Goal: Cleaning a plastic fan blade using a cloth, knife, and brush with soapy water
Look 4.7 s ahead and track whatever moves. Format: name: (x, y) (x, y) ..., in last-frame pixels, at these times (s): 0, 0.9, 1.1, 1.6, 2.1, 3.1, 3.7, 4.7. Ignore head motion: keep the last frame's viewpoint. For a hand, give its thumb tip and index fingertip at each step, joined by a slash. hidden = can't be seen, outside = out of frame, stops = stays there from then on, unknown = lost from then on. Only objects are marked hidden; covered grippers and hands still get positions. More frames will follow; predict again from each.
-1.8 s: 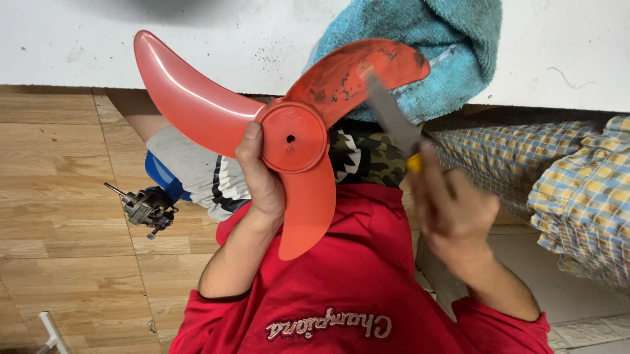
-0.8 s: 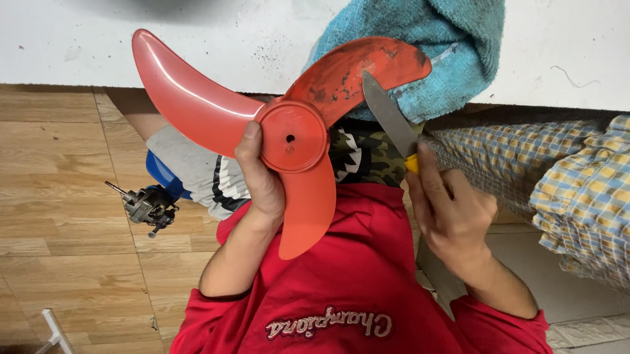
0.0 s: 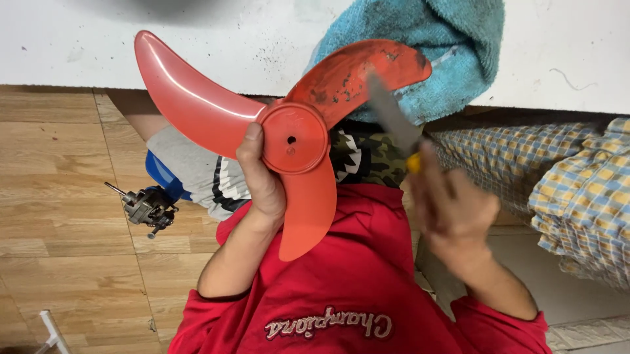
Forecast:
yellow-handled knife: (407, 139) (408, 139) (418, 133) (396, 145) (411, 135) (412, 135) (416, 134) (401, 138)

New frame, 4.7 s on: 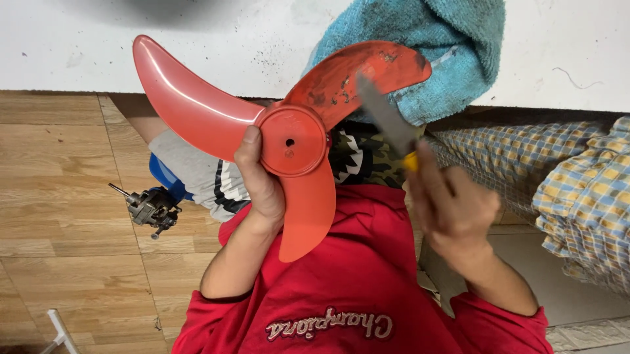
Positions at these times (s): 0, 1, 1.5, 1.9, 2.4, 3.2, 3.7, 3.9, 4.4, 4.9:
yellow-handled knife: (402, 139) (398, 141) (403, 136) (406, 135) (400, 140) (394, 145) (410, 132) (414, 131) (407, 138) (403, 142)

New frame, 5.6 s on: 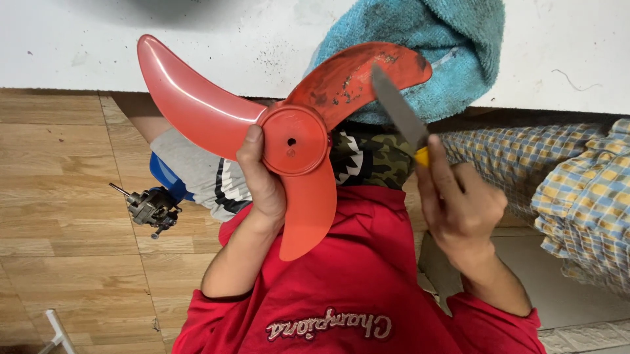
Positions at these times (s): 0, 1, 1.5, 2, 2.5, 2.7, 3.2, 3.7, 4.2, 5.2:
yellow-handled knife: (414, 134) (400, 146) (415, 135) (401, 145) (404, 145) (404, 145) (416, 137) (407, 143) (400, 147) (417, 135)

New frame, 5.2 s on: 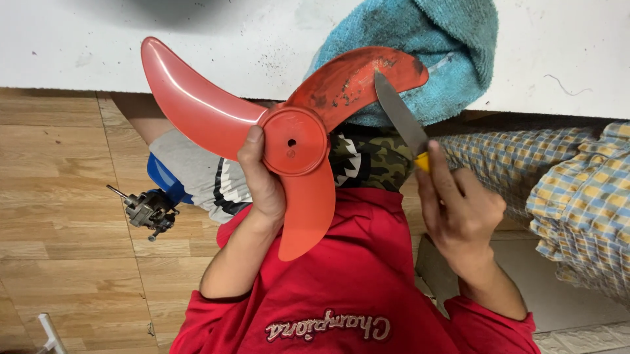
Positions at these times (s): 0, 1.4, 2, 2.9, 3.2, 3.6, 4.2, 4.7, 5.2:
yellow-handled knife: (414, 138) (398, 153) (416, 142) (404, 151) (403, 150) (400, 151) (415, 140) (402, 148) (406, 149)
right hand: (418, 173)/(432, 153) (417, 180)/(419, 162) (427, 174)/(430, 152) (422, 176)/(426, 156) (417, 176)/(418, 157) (420, 178)/(422, 159) (425, 173)/(424, 153) (422, 177)/(425, 157) (421, 178)/(424, 158)

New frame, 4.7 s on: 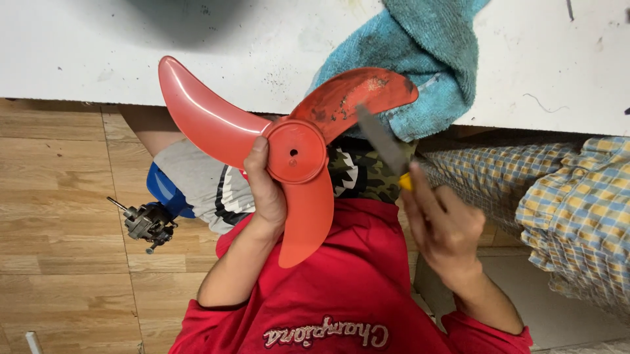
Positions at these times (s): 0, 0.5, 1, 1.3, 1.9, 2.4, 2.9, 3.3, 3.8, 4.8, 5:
yellow-handled knife: (397, 160) (401, 161) (413, 155) (402, 159) (409, 155) (396, 164) (393, 163) (392, 165) (407, 159) (395, 166) (398, 168)

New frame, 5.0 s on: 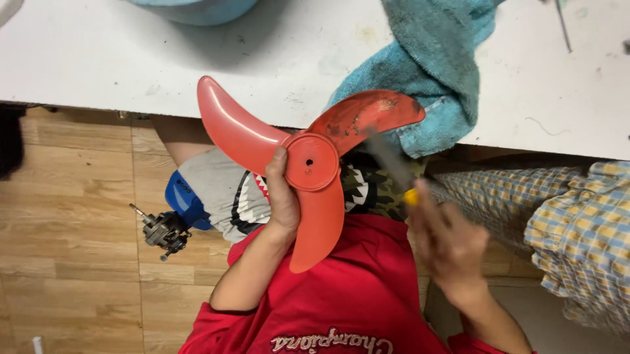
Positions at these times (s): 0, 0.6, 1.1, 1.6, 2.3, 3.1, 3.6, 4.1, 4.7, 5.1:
yellow-handled knife: (403, 179) (417, 167) (403, 176) (408, 177) (412, 169) (410, 171) (403, 175) (410, 176) (414, 172) (413, 170)

